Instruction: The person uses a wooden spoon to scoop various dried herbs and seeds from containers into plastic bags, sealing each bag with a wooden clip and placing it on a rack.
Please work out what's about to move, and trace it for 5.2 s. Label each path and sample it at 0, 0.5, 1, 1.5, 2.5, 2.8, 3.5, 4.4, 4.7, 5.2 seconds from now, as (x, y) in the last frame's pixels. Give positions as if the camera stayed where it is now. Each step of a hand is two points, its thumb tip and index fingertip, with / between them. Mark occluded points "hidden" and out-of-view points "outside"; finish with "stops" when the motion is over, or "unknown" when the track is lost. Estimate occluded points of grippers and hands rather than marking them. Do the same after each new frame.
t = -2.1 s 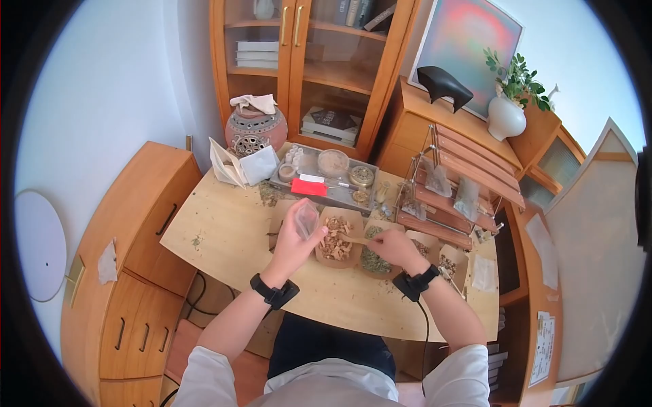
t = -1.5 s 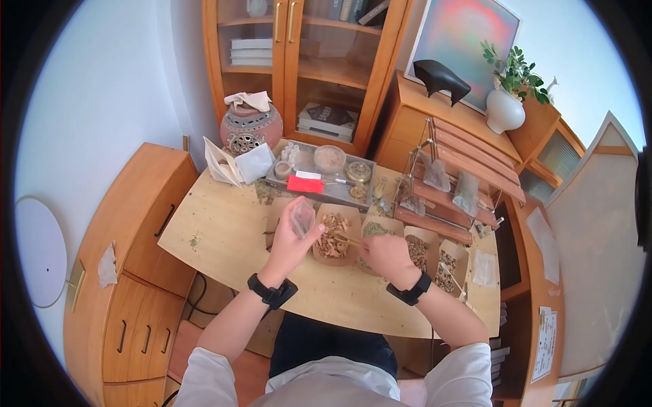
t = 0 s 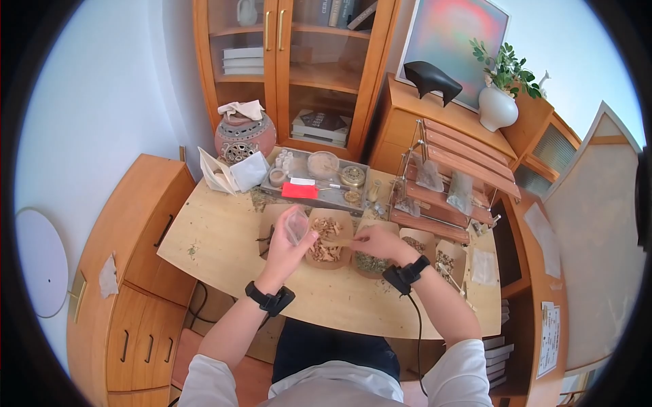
wooden tong-like spoon: (340, 243) (341, 234) (338, 239) (344, 223) (346, 228) (339, 230) (340, 231) (349, 227) (337, 243) (332, 247)
right hand: (351, 246)/(355, 244) (355, 234)/(358, 234) (350, 239)/(352, 236) (363, 227)/(361, 226) (358, 231)/(360, 231) (352, 233)/(353, 235) (353, 234)/(354, 233) (366, 231)/(367, 229) (352, 243)/(354, 243) (346, 250)/(349, 248)

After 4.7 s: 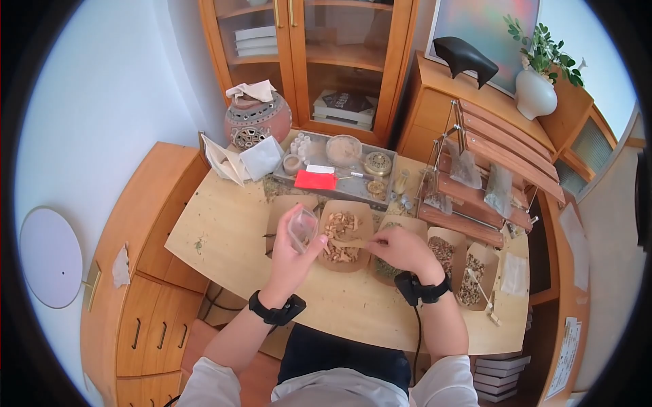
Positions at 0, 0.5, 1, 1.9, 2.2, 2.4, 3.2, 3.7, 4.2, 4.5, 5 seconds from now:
small clear plastic bag: (303, 229) (301, 228) (301, 229) (311, 230) (304, 228) (300, 229) (300, 229) (313, 237) (288, 244) stops
wooden tong-like spoon: (354, 244) (347, 250) (351, 245) (342, 224) (358, 216) (358, 239) (363, 236) (346, 235) (362, 268) (355, 257) (350, 261)
left hand: (321, 238)/(302, 207) (321, 238)/(301, 207) (322, 238)/(300, 206) (332, 239)/(309, 205) (325, 238)/(302, 206) (321, 238)/(299, 206) (321, 239)/(300, 207) (335, 248)/(312, 210) (307, 254)/(284, 219) stops
right hand: (371, 246)/(374, 245) (364, 254)/(367, 251) (369, 248)/(373, 246) (369, 239)/(367, 230) (381, 233)/(381, 226) (379, 242)/(381, 237) (383, 240)/(383, 237) (376, 247)/(375, 239) (379, 270)/(383, 266) (372, 263)/(377, 261) (361, 263)/(369, 257)

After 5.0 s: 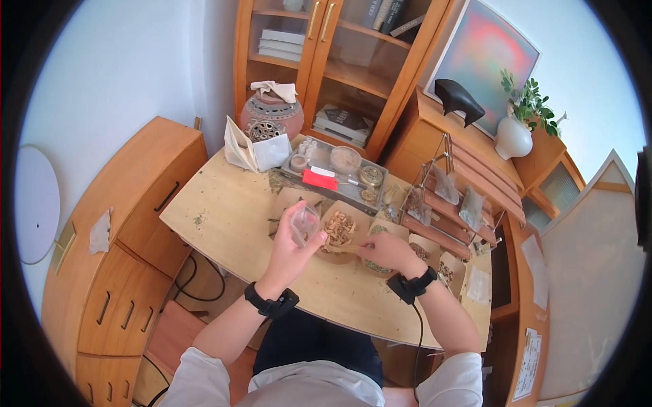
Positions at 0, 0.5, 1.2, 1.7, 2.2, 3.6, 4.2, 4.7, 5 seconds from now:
small clear plastic bag: (305, 225) (304, 223) (306, 223) (320, 218) (323, 219) (303, 216) (317, 219) (317, 222) (322, 226)
wooden tong-like spoon: (348, 249) (367, 241) (348, 239) (363, 209) (352, 224) (348, 229) (350, 216) (353, 224) (351, 226)
left hand: (321, 235)/(306, 204) (323, 234)/(305, 204) (322, 234)/(307, 203) (338, 228)/(318, 200) (340, 229)/(322, 198) (321, 225)/(302, 198) (335, 231)/(318, 199) (335, 234)/(319, 202) (339, 238)/(326, 203)
right hand: (359, 251)/(363, 248) (379, 242)/(384, 247) (363, 244)/(365, 245) (384, 224)/(378, 226) (374, 238)/(377, 229) (357, 234)/(360, 237) (372, 226)/(369, 223) (375, 233)/(374, 227) (373, 237)/(373, 233)

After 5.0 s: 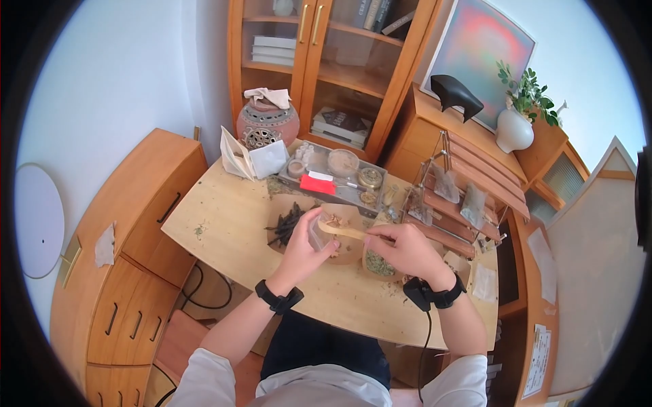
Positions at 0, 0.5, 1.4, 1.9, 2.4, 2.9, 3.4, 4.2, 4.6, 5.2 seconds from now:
small clear plastic bag: (319, 232) (305, 225) (306, 226) (305, 226) (313, 226) (309, 227) (307, 227) (316, 230) (300, 226) (300, 228)
wooden tong-like spoon: (346, 232) (364, 225) (349, 246) (346, 241) (362, 215) (357, 224) (349, 251) (347, 228) (350, 242) (364, 235)
left hand: (337, 244)/(322, 209) (322, 236)/(305, 206) (325, 235)/(307, 207) (323, 236)/(306, 207) (329, 236)/(312, 206) (327, 237)/(308, 206) (325, 237)/(307, 207) (335, 239)/(318, 207) (319, 236)/(300, 207) (317, 238)/(300, 208)
right hand: (369, 242)/(369, 238) (383, 236)/(383, 236) (362, 249)/(367, 250) (351, 244)/(359, 247) (381, 223)/(382, 223) (377, 233)/(378, 231) (362, 252)/(366, 253) (372, 235)/(371, 232) (368, 249)/(368, 244) (377, 240)/(378, 240)

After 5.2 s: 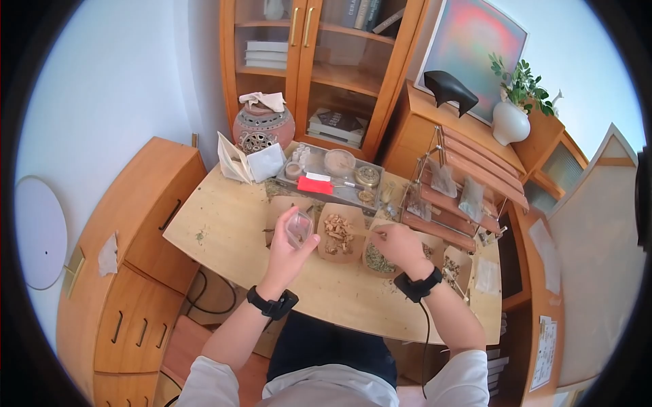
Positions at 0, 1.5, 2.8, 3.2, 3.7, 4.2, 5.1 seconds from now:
small clear plastic bag: (298, 229) (315, 227) (310, 226) (305, 226) stops
wooden tong-like spoon: (363, 233) (343, 223) (351, 215) (358, 216) (348, 231) (356, 223) (346, 225)
left hand: (315, 238)/(298, 209) (332, 236)/(312, 205) (327, 235)/(307, 206) (323, 237)/(303, 207) stops
right hand: (375, 237)/(376, 237) (368, 228)/(369, 223) (374, 223)/(372, 218) (377, 225)/(377, 221) (357, 234)/(362, 236) (365, 227)/(365, 226) (358, 232)/(362, 232)

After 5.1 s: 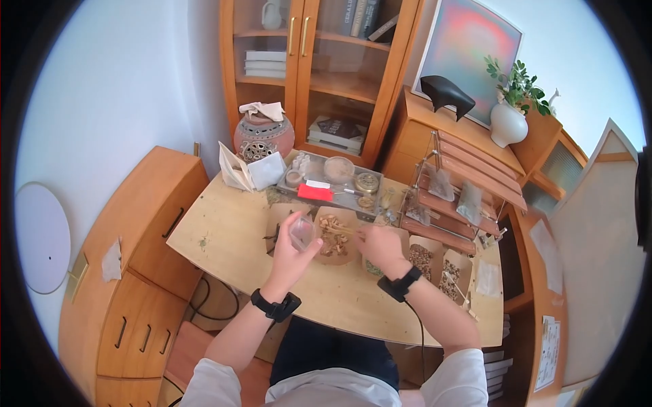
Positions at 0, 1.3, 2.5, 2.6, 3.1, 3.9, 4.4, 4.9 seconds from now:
wooden tong-like spoon: (345, 231) (346, 226) (343, 215) (345, 215) (336, 220) (340, 237) (350, 221) (344, 222)
right hand: (357, 237)/(361, 237) (366, 235)/(367, 230) (352, 217)/(355, 219) (357, 219)/(358, 220) (362, 221)/(359, 217) (353, 239)/(358, 241) (361, 226)/(363, 226) (365, 233)/(368, 230)

